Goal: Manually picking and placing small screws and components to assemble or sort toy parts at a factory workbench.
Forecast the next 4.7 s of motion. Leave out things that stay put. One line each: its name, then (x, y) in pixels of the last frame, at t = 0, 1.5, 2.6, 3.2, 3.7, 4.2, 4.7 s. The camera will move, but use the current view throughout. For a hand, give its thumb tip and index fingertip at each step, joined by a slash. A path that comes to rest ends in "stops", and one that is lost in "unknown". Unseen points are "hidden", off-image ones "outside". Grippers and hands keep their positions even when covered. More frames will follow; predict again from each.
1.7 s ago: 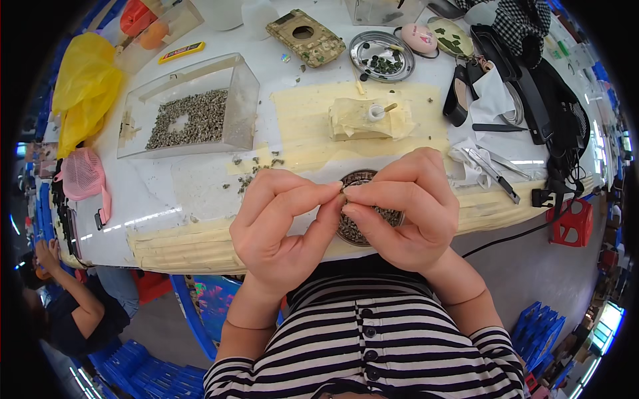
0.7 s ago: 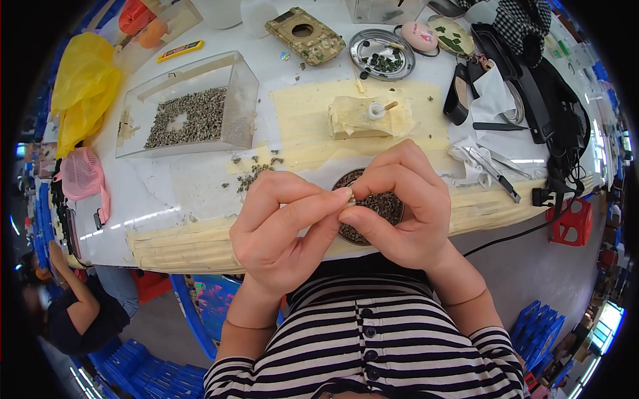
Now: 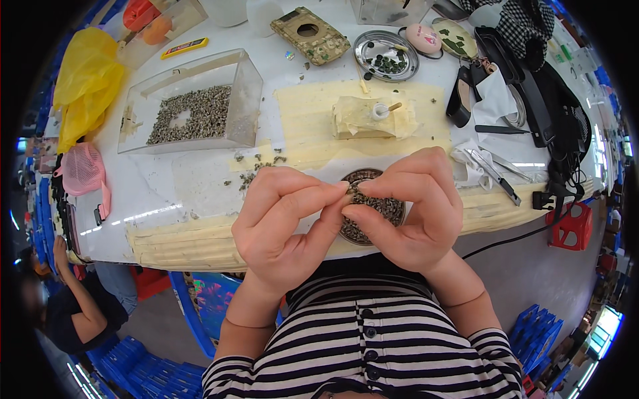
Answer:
right hand: (345, 209)/(363, 190) (350, 210)/(353, 181) (358, 205)/(364, 185) (350, 207)/(355, 182) (346, 207)/(359, 184) (345, 207)/(354, 184) (351, 206)/(363, 185)

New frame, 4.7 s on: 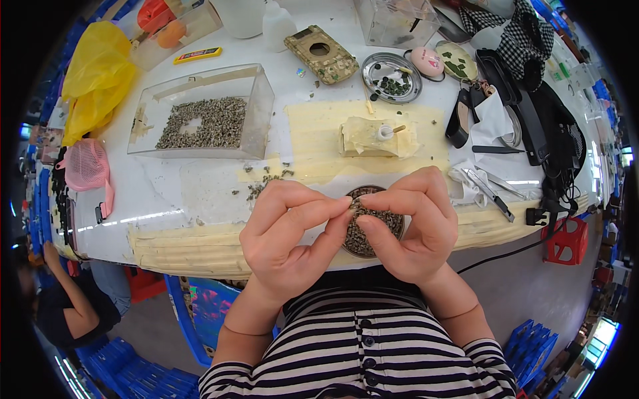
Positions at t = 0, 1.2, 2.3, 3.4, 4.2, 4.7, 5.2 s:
tiny olive-grey toy part: (354, 204) (337, 232) (359, 231) hidden hidden hidden hidden
tiny olive-grey toy part: hidden (293, 203) (293, 203) (296, 199) (345, 220) (353, 214) (360, 211)
left hand: (342, 213)/(343, 200) (324, 237)/(327, 227) (348, 237)/(350, 226) (295, 209)/(287, 204) (342, 229)/(336, 212) (341, 220)/(343, 206) (348, 220)/(351, 201)
right hand: (354, 220)/(367, 201) (397, 225)/(404, 212) (376, 242)/(375, 220) outside (352, 217)/(350, 218) (357, 209)/(358, 210) (364, 207)/(363, 210)

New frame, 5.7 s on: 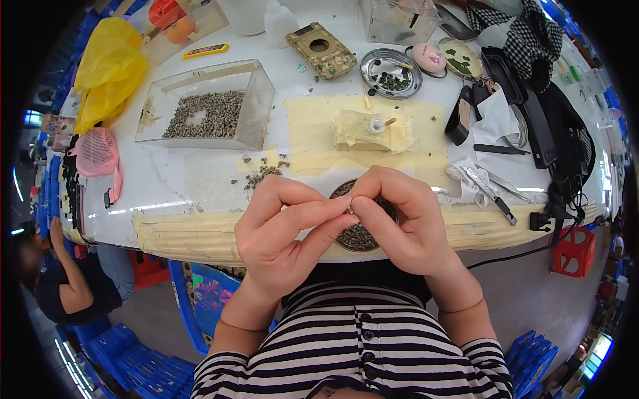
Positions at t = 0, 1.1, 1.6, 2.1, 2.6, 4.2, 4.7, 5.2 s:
needle applicator with tan handle: (390, 121) (390, 121) (390, 121) (390, 121) (390, 121) (376, 184) stops
tiny olive-grey toy part: (349, 210) (346, 217) (338, 198) (338, 198) (333, 191) (339, 196) stops
left hand: (347, 220)/(344, 198) (338, 223)/(340, 205) (331, 205)/(328, 189) (332, 206)/(326, 190) (326, 198)/(322, 184) (332, 203)/(328, 188) (331, 203)/(327, 189) unknown

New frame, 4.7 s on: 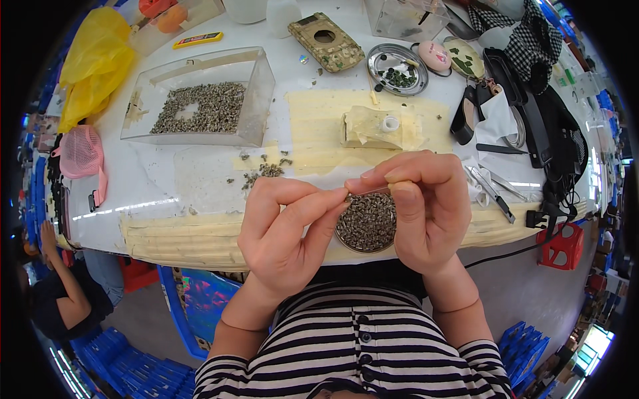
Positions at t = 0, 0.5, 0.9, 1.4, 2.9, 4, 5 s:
needle applicator with tan handle: (393, 185) (394, 184) (394, 184) (390, 186) (404, 120) stops
right hand: (390, 182)/(389, 174) (393, 181)/(389, 171) (394, 180)/(390, 170) (390, 183)/(388, 174) (348, 204)/(356, 194) (354, 205)/(358, 205) (349, 205)/(359, 196)

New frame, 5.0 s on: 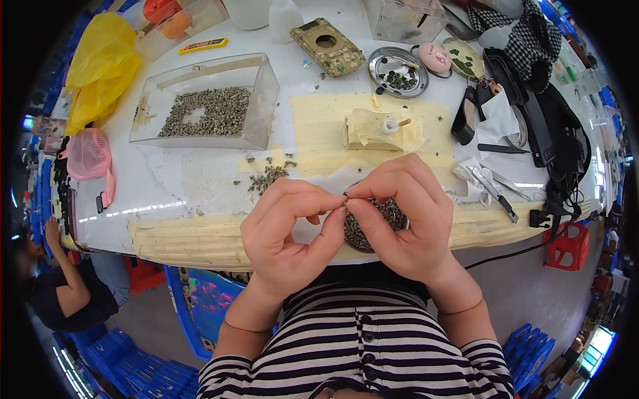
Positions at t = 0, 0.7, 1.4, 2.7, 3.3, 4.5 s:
round metal dish of small parts: (376, 217) (376, 217) (376, 217) (404, 219) (388, 221) (369, 214)
tiny olive-grey toy part: (345, 199) (339, 202) (332, 186) hidden hidden hidden
left hand: (338, 208)/(337, 197) (331, 212)/(324, 204) (304, 197)/(303, 185) (353, 185)/(349, 175) (349, 176)/(345, 170) (285, 217)/(280, 204)
right hand: (351, 205)/(361, 196) (343, 205)/(346, 193) (360, 184)/(357, 177) (389, 248)/(405, 163) (376, 250)/(385, 169) (326, 183)/(325, 180)

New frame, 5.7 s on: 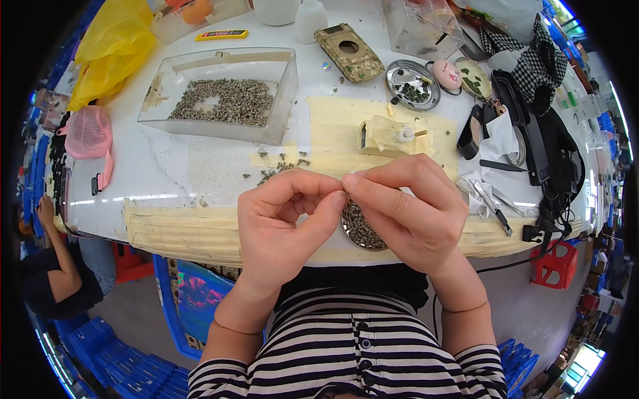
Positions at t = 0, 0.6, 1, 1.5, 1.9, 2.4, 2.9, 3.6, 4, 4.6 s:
left hand: (339, 201)/(339, 187) (336, 202)/(336, 190) (341, 197)/(340, 186) (340, 192)/(338, 182) (343, 196)/(338, 188) (345, 195)/(341, 186) (343, 198)/(336, 196) (341, 200)/(336, 196) (337, 198)/(333, 192) (338, 197)/(332, 199)
right hand: (365, 203)/(351, 176) (360, 204)/(347, 177) (359, 193)/(362, 179) (359, 187)/(364, 175) (361, 187)/(364, 177) (364, 188)/(367, 178) (361, 195)/(364, 184) stops

